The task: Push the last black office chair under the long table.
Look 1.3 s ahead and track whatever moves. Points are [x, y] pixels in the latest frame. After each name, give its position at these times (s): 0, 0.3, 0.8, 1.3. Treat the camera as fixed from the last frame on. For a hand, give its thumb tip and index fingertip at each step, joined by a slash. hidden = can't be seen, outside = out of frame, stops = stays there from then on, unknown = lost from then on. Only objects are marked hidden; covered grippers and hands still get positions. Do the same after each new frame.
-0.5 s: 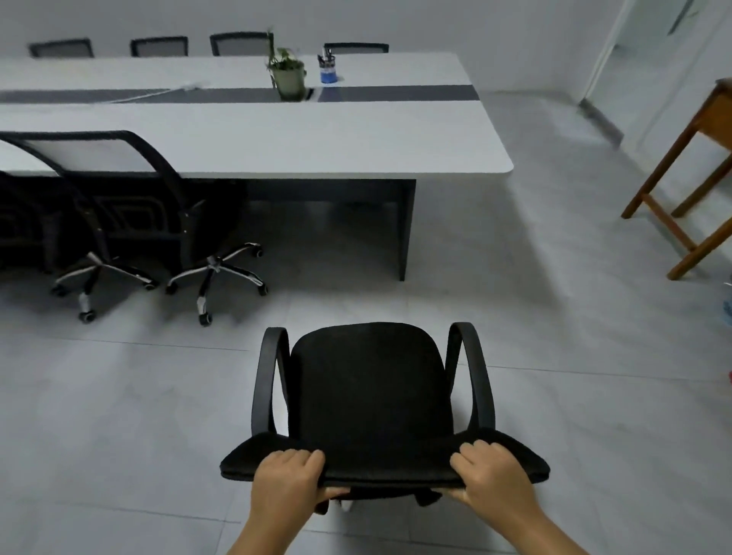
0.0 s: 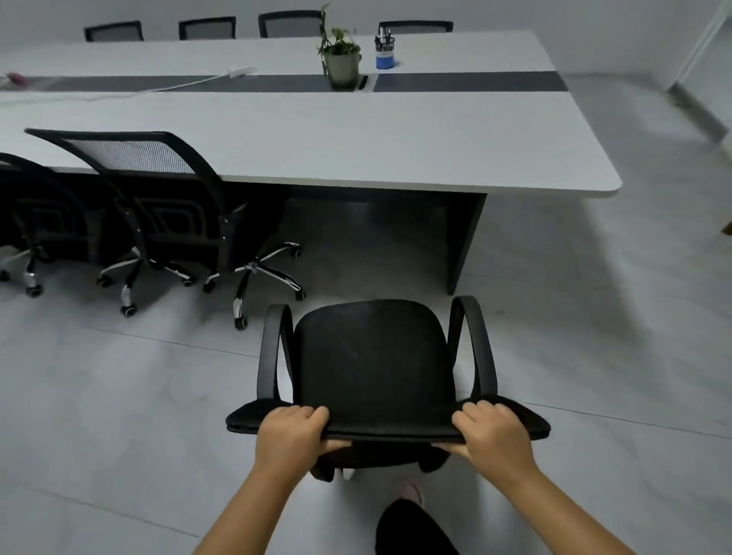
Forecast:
black office chair: [377, 383] [349, 307] [313, 247] [317, 208]
left hand: [358, 420]/[317, 437] [313, 370]/[293, 349] [282, 280]/[267, 271] [291, 245]/[279, 228]
right hand: [434, 454]/[465, 438] [388, 366]/[412, 350] [348, 302]/[364, 288] [349, 245]/[367, 240]

